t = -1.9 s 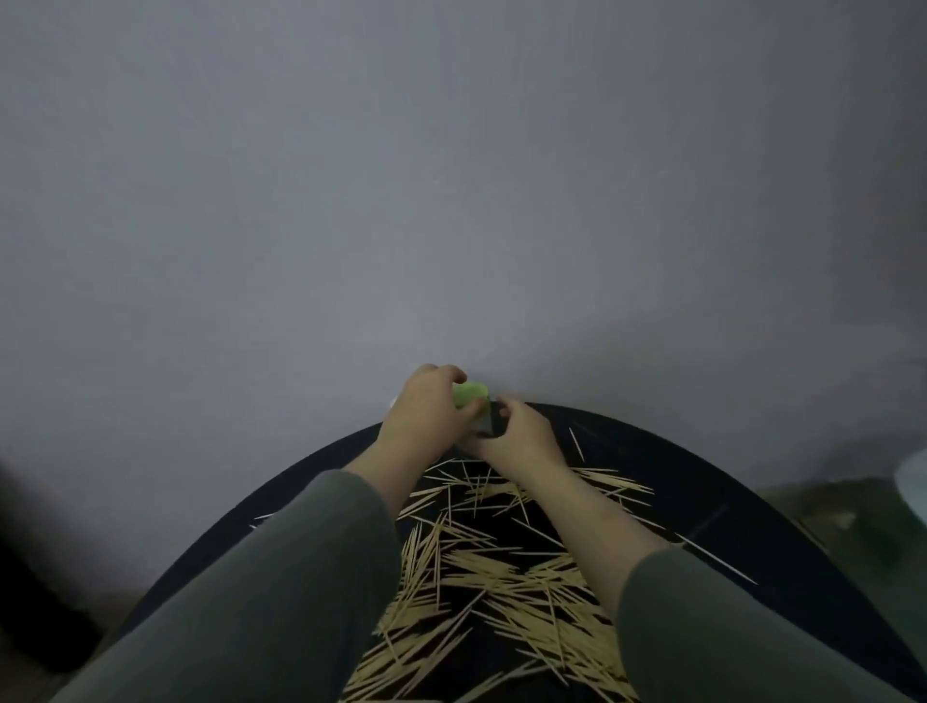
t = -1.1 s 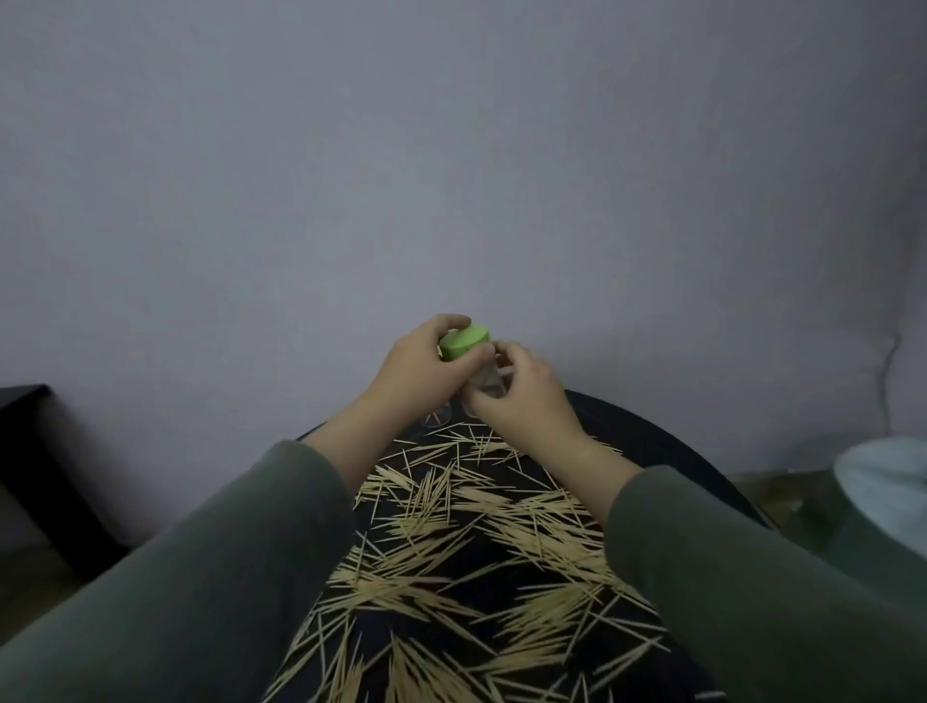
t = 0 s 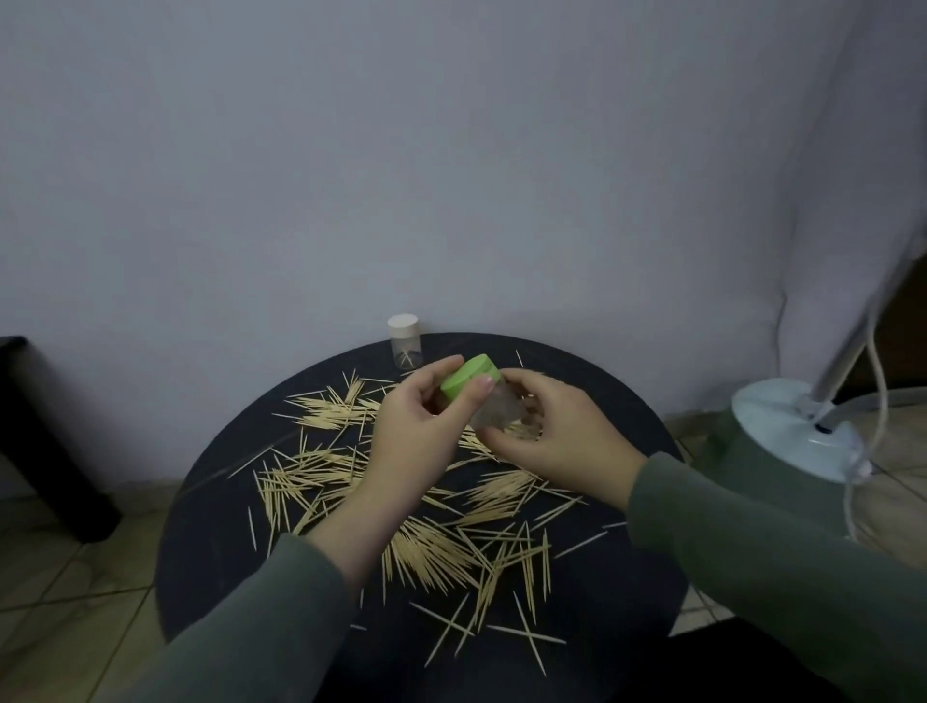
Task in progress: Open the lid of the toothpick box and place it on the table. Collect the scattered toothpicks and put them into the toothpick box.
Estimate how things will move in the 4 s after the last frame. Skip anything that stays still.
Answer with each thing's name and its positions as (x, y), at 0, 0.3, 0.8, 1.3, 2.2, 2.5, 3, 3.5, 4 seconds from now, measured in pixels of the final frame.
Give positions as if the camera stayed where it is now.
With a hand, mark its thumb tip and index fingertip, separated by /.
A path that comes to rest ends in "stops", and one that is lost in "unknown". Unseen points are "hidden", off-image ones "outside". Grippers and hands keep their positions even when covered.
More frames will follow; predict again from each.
green lid: (471, 377) (503, 385) (525, 441) (584, 576) (586, 591) stops
clear plastic toothpick box: (501, 407) (543, 415) (577, 491) (630, 550) stops
left hand: (487, 381)/(464, 353) (525, 387)/(494, 366) (544, 460)/(540, 400) (603, 616)/(601, 549) (541, 621)/(533, 589) (529, 564)/(524, 552) (516, 590)/(517, 583) (552, 542)/(525, 523) (480, 646)/(475, 604)
right hand: (475, 425)/(479, 371) (513, 438)/(515, 382) (568, 509)/(543, 438) (642, 582)/(602, 504) (610, 508)/(606, 509) (578, 509)/(571, 503) (577, 521)/(569, 505) (573, 507)/(563, 489) (570, 500)/(557, 472)

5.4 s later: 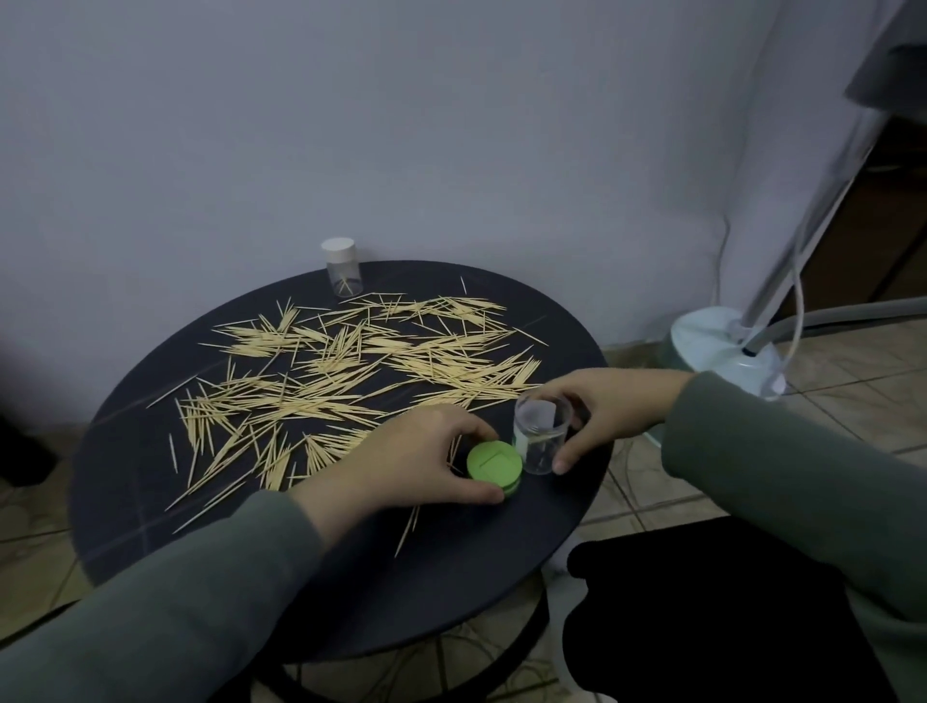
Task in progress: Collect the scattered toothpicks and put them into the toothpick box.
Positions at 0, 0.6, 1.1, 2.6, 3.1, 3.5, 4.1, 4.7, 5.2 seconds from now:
bunch of toothpicks: hidden hidden hidden hidden hidden (480, 356) (501, 328) (548, 354) (541, 436)
bunch of toothpicks: hidden hidden hidden hidden hidden hidden (448, 382) (514, 348) (527, 379)
left hand: (507, 496)/(502, 434) (424, 512)/(412, 500) (452, 419)/(422, 415) (437, 382)/(434, 381) (449, 375)/(443, 376) (447, 369)/(446, 368) (448, 359)/(444, 363) (513, 334)/(520, 335) (526, 379)/(535, 374)
right hand: (555, 469)/(521, 425) (512, 405)/(500, 389) (475, 377)/(473, 363) (465, 363)/(459, 354) (477, 360)/(475, 346) (475, 361)/(473, 348) (481, 326)/(480, 321) (537, 364)/(533, 357) (543, 406)/(520, 379)

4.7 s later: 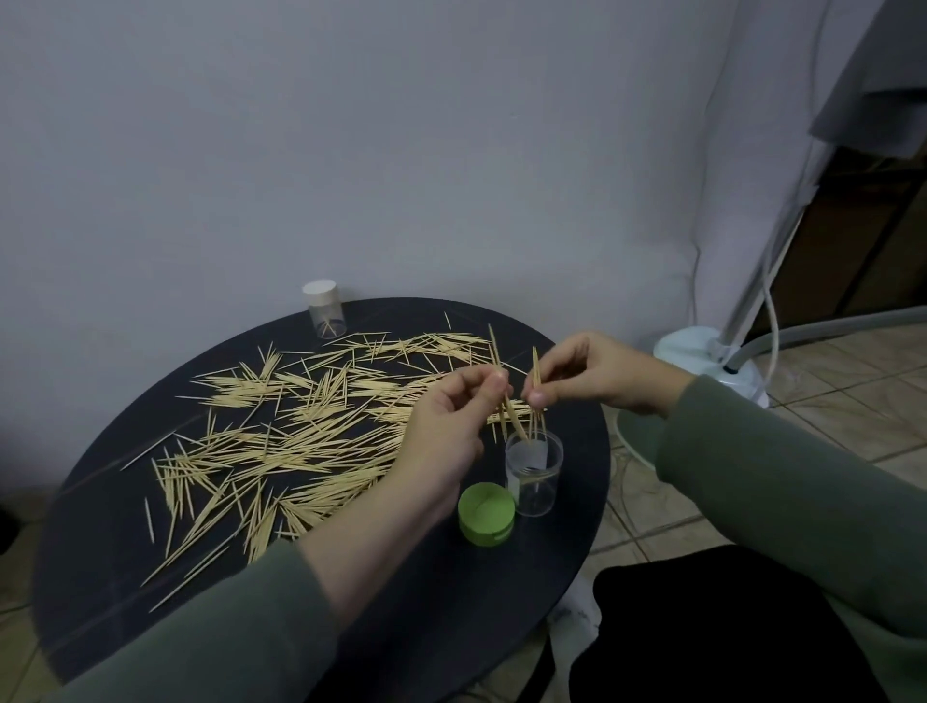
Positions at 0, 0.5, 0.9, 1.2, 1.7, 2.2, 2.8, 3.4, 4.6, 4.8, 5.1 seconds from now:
bunch of toothpicks: (537, 394) (536, 478) hidden hidden hidden hidden hidden hidden hidden hidden hidden
bunch of toothpicks: (503, 388) (518, 418) (515, 424) (520, 468) hidden hidden hidden hidden hidden hidden hidden
bunch of toothpicks: hidden hidden hidden hidden hidden hidden hidden (480, 409) (525, 376) (524, 406) (520, 407)
bunch of toothpicks: hidden hidden hidden hidden hidden hidden hidden hidden (492, 393) (500, 414) (499, 399)
left hand: (501, 375)/(509, 376) (517, 419)/(526, 414) (513, 432)/(520, 427) (493, 409)/(509, 410) (507, 431)/(485, 416) (477, 400)/(462, 392) (450, 406)/(454, 398) (456, 401)/(458, 392) (488, 374)/(495, 370) (500, 396)/(508, 393) (496, 378)/(503, 370)
right hand: (528, 405)/(524, 399) (536, 448)/(511, 420) (535, 479)/(510, 439) (554, 491)/(508, 438) (504, 414)/(494, 389) (484, 401)/(473, 392) (482, 401)/(474, 397) (483, 397)/(476, 391) (520, 397)/(517, 391) (519, 422)/(518, 416) (515, 432)/(516, 418)

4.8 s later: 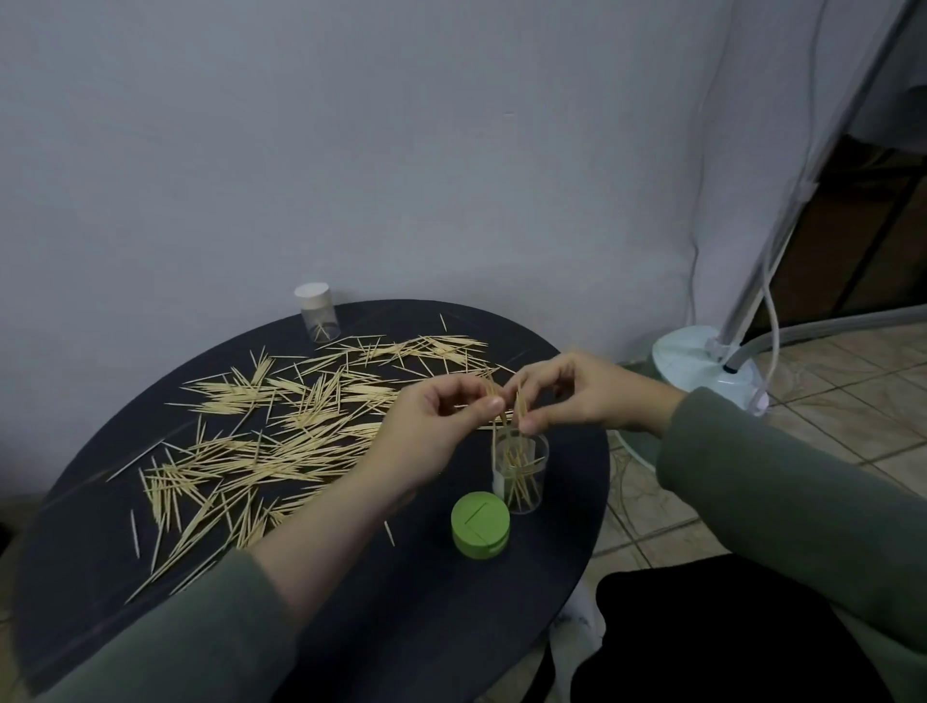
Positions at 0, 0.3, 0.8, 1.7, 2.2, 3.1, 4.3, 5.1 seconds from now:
bunch of toothpicks: (520, 413) (516, 413) (523, 451) hidden hidden hidden hidden hidden
bunch of toothpicks: (495, 422) (494, 406) (510, 456) hidden hidden hidden hidden hidden
bunch of toothpicks: hidden hidden hidden (473, 422) (477, 423) (521, 361) (521, 458) hidden
bunch of toothpicks: hidden hidden hidden hidden hidden (459, 349) (512, 468) hidden
left hand: (496, 403)/(504, 400) (491, 384)/(498, 375) (514, 412)/(515, 403) (448, 419)/(458, 401) (447, 418)/(451, 403) (472, 353)/(466, 344) (441, 430)/(443, 407) (444, 407)/(441, 401)
right hand: (515, 430)/(514, 423) (511, 440)/(512, 426) (516, 426)/(520, 419) (483, 413)/(478, 408) (486, 410)/(482, 411) (504, 356)/(496, 355) (505, 425)/(493, 400) (493, 428)/(493, 410)

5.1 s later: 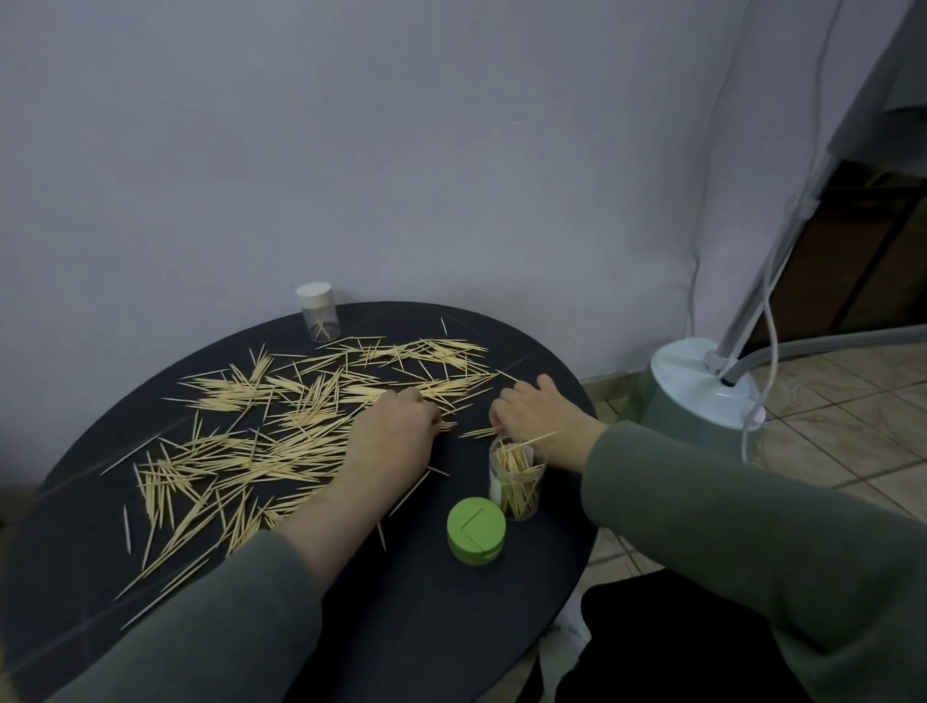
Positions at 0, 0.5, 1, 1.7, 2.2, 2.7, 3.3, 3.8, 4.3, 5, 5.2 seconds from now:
clear plastic toothpick box: (516, 478) (516, 478) (516, 478) (516, 478) (516, 478) (516, 478) (512, 486) (512, 497) (497, 474) stops
bunch of toothpicks: (484, 432) (482, 432) (510, 366) (512, 396) (510, 418) (520, 478) hidden hidden hidden hidden hidden
bunch of toothpicks: hidden hidden (442, 374) (497, 405) (504, 445) (513, 481) hidden hidden hidden hidden hidden
left hand: (443, 411)/(440, 405) (446, 410)/(443, 401) (443, 374)/(446, 376) (496, 400)/(508, 396) (506, 430)/(507, 421) (510, 448)/(510, 426) (536, 444)/(538, 407) (553, 438)/(545, 424) (510, 419)/(520, 400) (463, 418)/(491, 405) (447, 423)/(452, 401)
right hand: (491, 433)/(491, 415) (491, 434)/(486, 411) (509, 363)/(500, 372) (506, 398)/(493, 403) (502, 427)/(499, 422) (530, 494)/(498, 421) (512, 499)/(494, 446) (505, 501)/(500, 473) (500, 500)/(481, 446) (525, 495)/(492, 453) (507, 443)/(498, 424)

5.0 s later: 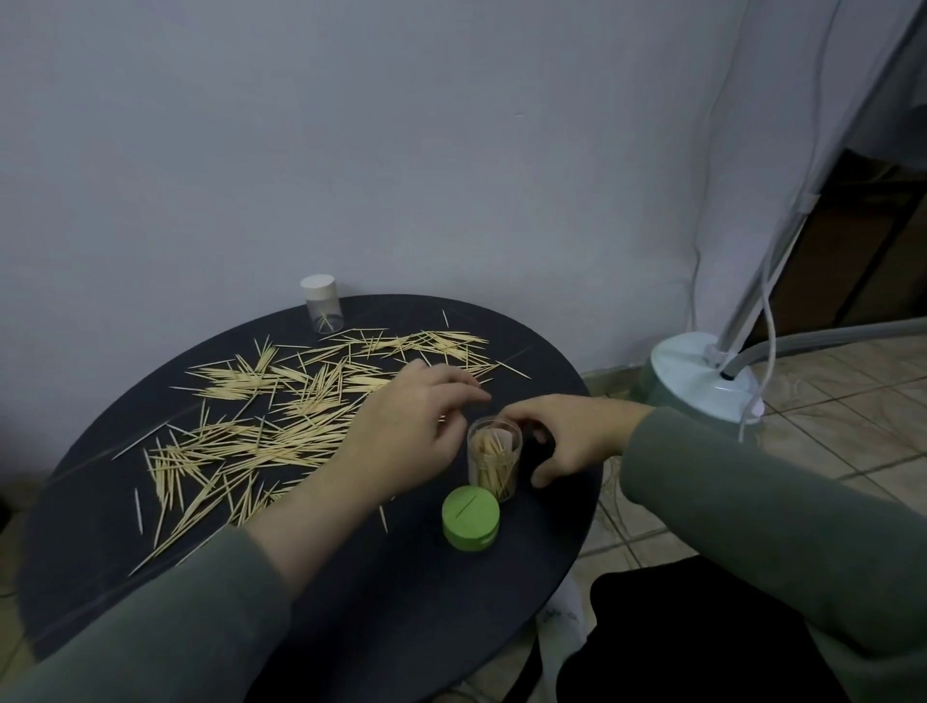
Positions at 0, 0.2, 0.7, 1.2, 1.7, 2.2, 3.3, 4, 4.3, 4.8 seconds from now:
bunch of toothpicks: hidden hidden hidden hidden hidden (436, 379) (450, 354) (470, 342) (485, 366) (501, 409)
bunch of toothpicks: hidden hidden hidden hidden hidden hidden (413, 371) (430, 353) (460, 363) (474, 394)
left hand: (462, 405)/(490, 393) (447, 410)/(451, 389) (434, 423)/(433, 412) (430, 414)/(417, 395) (421, 406)/(418, 397) (415, 403)/(405, 400) (414, 370)/(413, 368) (431, 342)/(443, 337) (459, 350)/(474, 347) (473, 372)/(488, 371)
right hand: (522, 481)/(491, 441) (506, 432)/(497, 413) (463, 392)/(471, 367) (459, 385)/(482, 366) (455, 382)/(427, 356) (442, 381)/(429, 369) (442, 361)/(442, 360) (464, 349)/(455, 341) (487, 377)/(469, 374) (499, 417)/(484, 418)

